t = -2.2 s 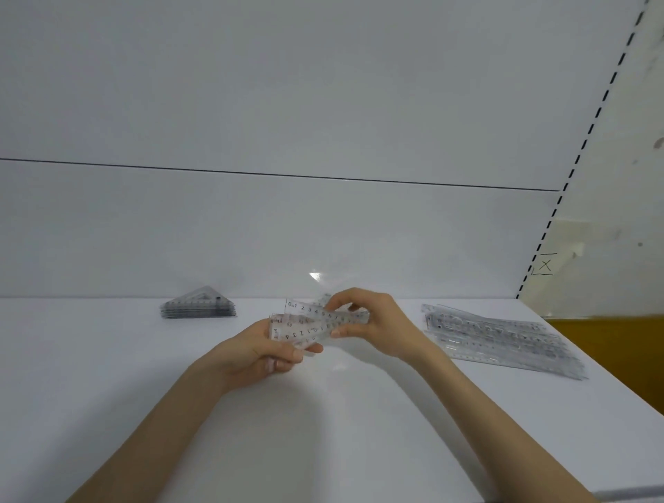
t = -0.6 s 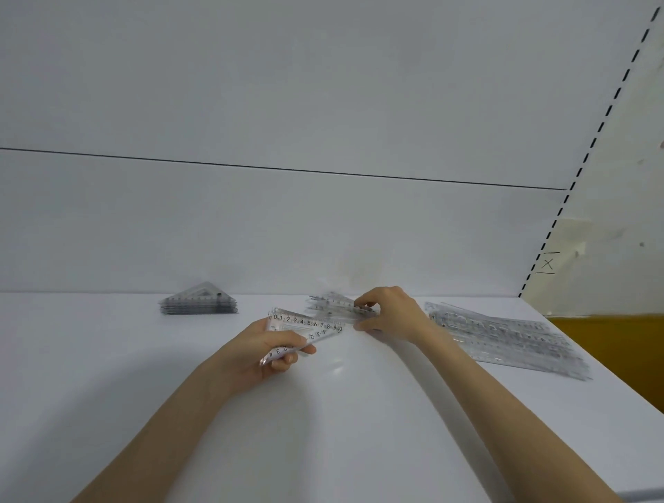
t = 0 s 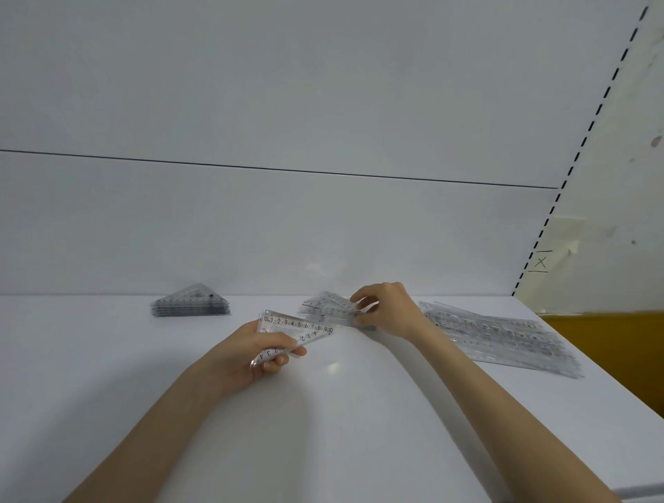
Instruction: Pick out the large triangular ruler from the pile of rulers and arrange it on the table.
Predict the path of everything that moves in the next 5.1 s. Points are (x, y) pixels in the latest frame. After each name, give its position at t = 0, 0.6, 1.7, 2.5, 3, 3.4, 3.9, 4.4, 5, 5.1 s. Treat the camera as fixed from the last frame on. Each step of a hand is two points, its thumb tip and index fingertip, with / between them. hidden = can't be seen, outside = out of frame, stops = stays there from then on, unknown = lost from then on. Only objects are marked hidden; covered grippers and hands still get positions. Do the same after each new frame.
clear triangular ruler: (335, 306) (343, 293) hidden hidden hidden hidden hidden hidden hidden hidden
left hand: (298, 348)/(304, 338) (303, 366)/(310, 340) (292, 339)/(303, 331) (301, 363)/(311, 341) (307, 353)/(309, 343) (303, 347)/(311, 322) (302, 345)/(311, 324) (298, 344)/(307, 321) (304, 348)/(310, 323) (303, 348)/(310, 325)
right hand: (355, 323)/(352, 303) (369, 317)/(363, 300) (352, 311)/(362, 317) (347, 312)/(347, 304) (306, 350)/(308, 316) (303, 345)/(318, 339) (354, 310)/(358, 287) (354, 303)/(352, 302) (360, 310)/(366, 318) (359, 309)/(364, 317)

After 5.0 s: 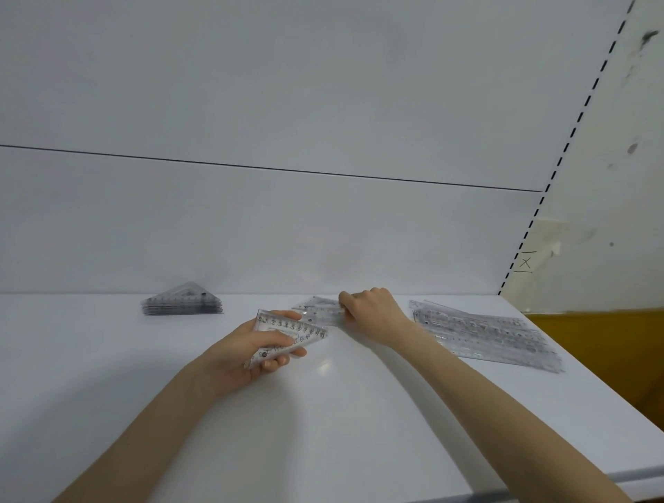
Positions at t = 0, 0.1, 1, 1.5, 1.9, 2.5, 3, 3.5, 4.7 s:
clear triangular ruler: hidden hidden hidden hidden hidden hidden hidden (328, 311) (300, 316)
left hand: (298, 345)/(303, 321) (296, 346)/(303, 323) (300, 347)/(304, 323) (289, 338)/(297, 319) (296, 317)/(299, 319) (294, 343)/(300, 316) (301, 352)/(313, 324) (287, 339)/(295, 317) (291, 313)/(294, 310)
right hand: (352, 309)/(358, 316) (351, 307)/(356, 316) (308, 348)/(295, 337) (348, 318)/(371, 315) (343, 311)/(342, 288) (295, 345)/(292, 312) (301, 358)/(311, 340) (334, 332)/(355, 325) (293, 326)/(295, 336)

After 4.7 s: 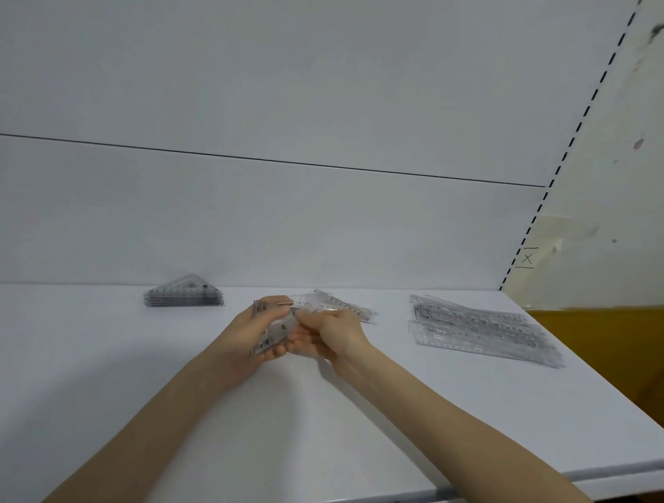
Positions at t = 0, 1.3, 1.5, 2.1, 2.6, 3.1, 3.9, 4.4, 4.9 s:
clear triangular ruler: hidden (330, 293) (321, 281) hidden hidden hidden hidden hidden hidden
clear triangular ruler: hidden hidden hidden hidden (330, 304) (334, 305) (304, 300) hidden hidden
left hand: (292, 306)/(296, 303) (282, 312)/(290, 305) (276, 291)/(289, 304) (285, 322)/(293, 306) (280, 315)/(285, 305) (269, 312)/(280, 301) (270, 317)/(289, 303) (278, 295)/(290, 302) (289, 305)/(286, 300)
right hand: (294, 318)/(297, 329) (344, 300)/(353, 304) (345, 293)/(344, 282) (325, 296)/(325, 283) (342, 316)/(344, 305) (357, 321)/(356, 306) (325, 310)/(318, 303) (300, 318)/(296, 303) (309, 313)/(329, 288)

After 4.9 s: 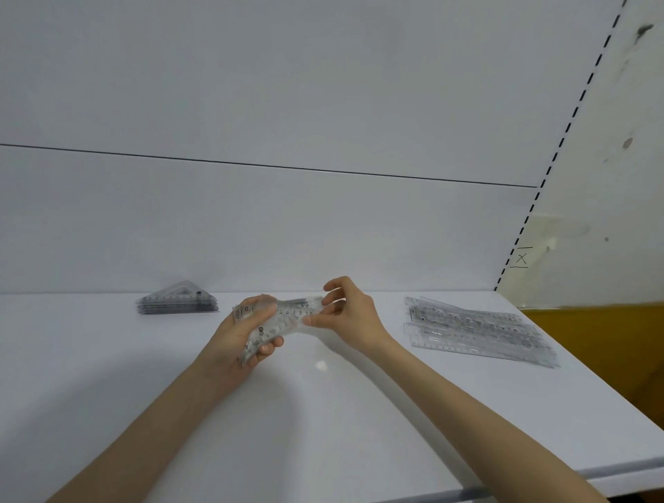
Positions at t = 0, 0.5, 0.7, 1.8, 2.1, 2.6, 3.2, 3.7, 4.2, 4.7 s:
stack of clear triangular rulers: (273, 322) (280, 327) (278, 331) (257, 323) (258, 324) (268, 329) (268, 330) (263, 324) (273, 325) (265, 323)
clear triangular ruler: hidden hidden hidden (321, 311) (318, 287) hidden hidden hidden hidden hidden
clear triangular ruler: hidden hidden hidden hidden hidden hidden (326, 310) (339, 296) hidden hidden
left hand: (283, 310)/(279, 306) (291, 344)/(298, 307) (290, 348)/(301, 315) (261, 326)/(266, 304) (267, 310)/(267, 304) (282, 324)/(285, 310) (275, 323)/(280, 311) (266, 316)/(267, 307) (279, 293)/(285, 306) (275, 315)/(270, 305)
right hand: (303, 318)/(323, 292) (313, 326)/(310, 315) (312, 331)/(331, 332) (339, 328)/(340, 312) (339, 305)/(339, 280) (286, 338)/(276, 307) (337, 324)/(342, 314) (360, 300)/(366, 292) (304, 321)/(303, 303) (343, 326)/(368, 321)

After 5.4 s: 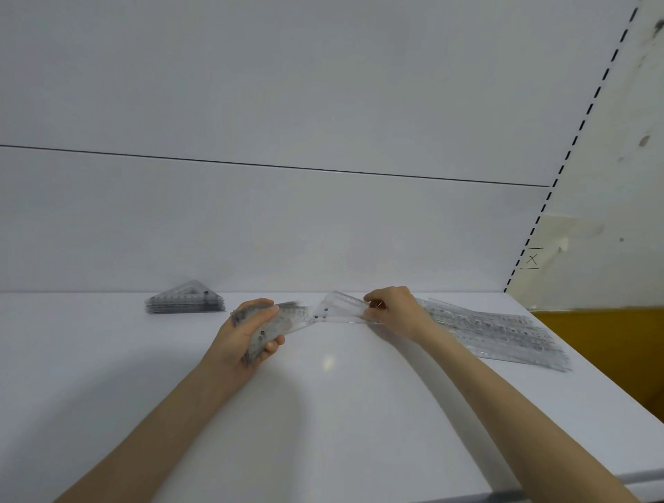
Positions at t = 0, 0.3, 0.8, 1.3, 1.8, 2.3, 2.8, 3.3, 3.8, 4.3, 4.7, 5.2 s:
stack of clear triangular rulers: (274, 325) (275, 326) (279, 331) (283, 332) (288, 334) (290, 339) (267, 318) (268, 320) (269, 332) (273, 323) (271, 318) (271, 317)
clear triangular ruler: (341, 305) (346, 290) (289, 302) hidden hidden hidden hidden hidden hidden hidden hidden hidden
clear triangular ruler: hidden hidden hidden hidden hidden hidden hidden (339, 318) (339, 318) (327, 319) (321, 335) (323, 358)
left hand: (280, 309)/(274, 306) (278, 306)/(274, 309) (267, 290)/(300, 311) (290, 316)/(296, 315) (296, 346)/(307, 317) (297, 350)/(316, 327) (275, 322)/(277, 303) (276, 312)/(276, 308) (284, 315)/(284, 309) (283, 318)/(276, 310) (271, 322)/(274, 301) (270, 322)/(271, 299)
right hand: (368, 312)/(366, 301) (386, 290)/(375, 286) (326, 302)/(315, 297) (322, 324)/(309, 308) (311, 342)/(316, 328) (318, 346)/(322, 340) (346, 325)/(349, 320) (360, 305)/(358, 313) (310, 320)/(299, 313) (333, 316)/(333, 303) (331, 335)/(341, 326) (336, 354)/(345, 360)

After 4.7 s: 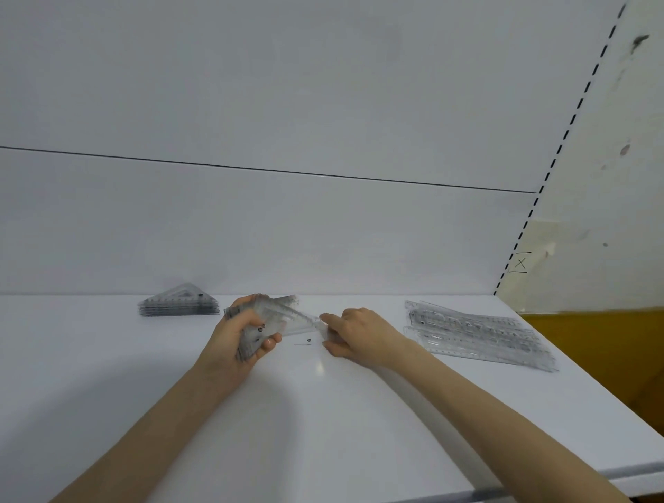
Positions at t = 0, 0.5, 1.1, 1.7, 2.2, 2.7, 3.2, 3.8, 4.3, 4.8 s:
stack of clear triangular rulers: (266, 319) (266, 319) (267, 341) (275, 382) (286, 362) (300, 335) (305, 316) stops
clear triangular ruler: (315, 336) (318, 358) outside (354, 483) hidden hidden hidden hidden hidden hidden
left hand: (265, 324)/(269, 302) (264, 324)/(266, 301) (267, 336)/(263, 315) (281, 380)/(280, 354) (288, 356)/(308, 327) (303, 355)/(325, 322) (296, 342)/(292, 322) (282, 332)/(274, 324) (285, 329)/(295, 290) (289, 326)/(296, 290)
right hand: (325, 337)/(335, 328) (330, 355)/(338, 361) outside/(360, 461) (357, 396)/(354, 395) (341, 361)/(310, 340) (324, 349)/(338, 334) (331, 337)/(333, 327) (320, 331)/(324, 320) (309, 331)/(323, 321) (308, 329)/(330, 315)

